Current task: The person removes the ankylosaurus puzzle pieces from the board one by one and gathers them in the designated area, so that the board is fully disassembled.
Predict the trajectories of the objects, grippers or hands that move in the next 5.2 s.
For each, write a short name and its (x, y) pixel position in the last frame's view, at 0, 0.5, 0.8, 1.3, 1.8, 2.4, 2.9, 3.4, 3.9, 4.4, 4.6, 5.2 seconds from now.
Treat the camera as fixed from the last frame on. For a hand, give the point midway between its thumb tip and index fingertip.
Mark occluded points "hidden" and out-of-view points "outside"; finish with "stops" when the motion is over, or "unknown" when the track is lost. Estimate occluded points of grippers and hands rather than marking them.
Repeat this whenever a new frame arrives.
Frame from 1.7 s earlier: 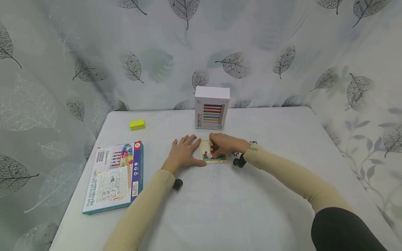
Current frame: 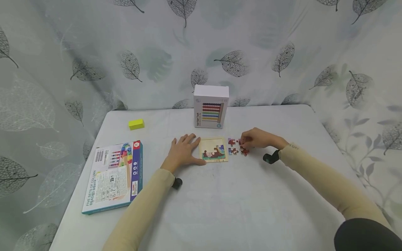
blue and purple edge puzzle piece: (222, 149) (222, 149) (222, 149) (222, 149) (221, 147) (221, 146) (222, 147) (235, 145) (254, 150) stops
right hand: (245, 146) (244, 149) (244, 149) (234, 141) (219, 151) (219, 150) (221, 150) (234, 146) (255, 150) (257, 148) (257, 148) (253, 147)

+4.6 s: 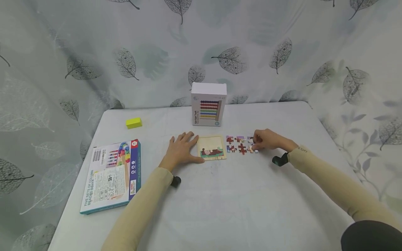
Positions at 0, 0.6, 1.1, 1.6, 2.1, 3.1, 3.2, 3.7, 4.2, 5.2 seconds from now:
green corner puzzle piece with dinosaur tail: (204, 153) (204, 153) (204, 153) (203, 153) (203, 153) (212, 153) (215, 152) (233, 161) stops
right hand: (255, 145) (251, 145) (218, 148) (205, 153) (205, 153) (215, 148) (218, 148) (235, 156) (232, 157) (214, 154)

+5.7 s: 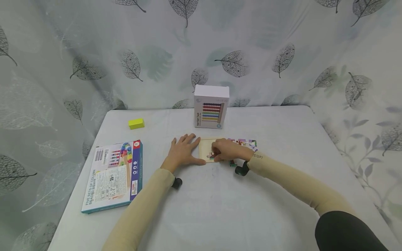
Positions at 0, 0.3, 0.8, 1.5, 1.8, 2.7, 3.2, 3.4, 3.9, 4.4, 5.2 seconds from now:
brown and green edge puzzle piece: (212, 155) (213, 155) (213, 155) (212, 155) (212, 155) (213, 155) (221, 151) (237, 153) (246, 164) stops
right hand: (215, 157) (215, 157) (216, 157) (216, 157) (216, 157) (216, 157) (223, 150) (237, 152) (249, 161) (248, 159) (222, 154)

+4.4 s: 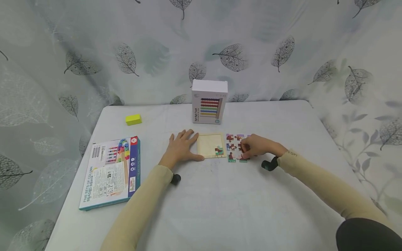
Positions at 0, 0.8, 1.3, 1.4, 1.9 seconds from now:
right hand: (246, 155) (221, 150) (222, 155) (223, 155) unknown

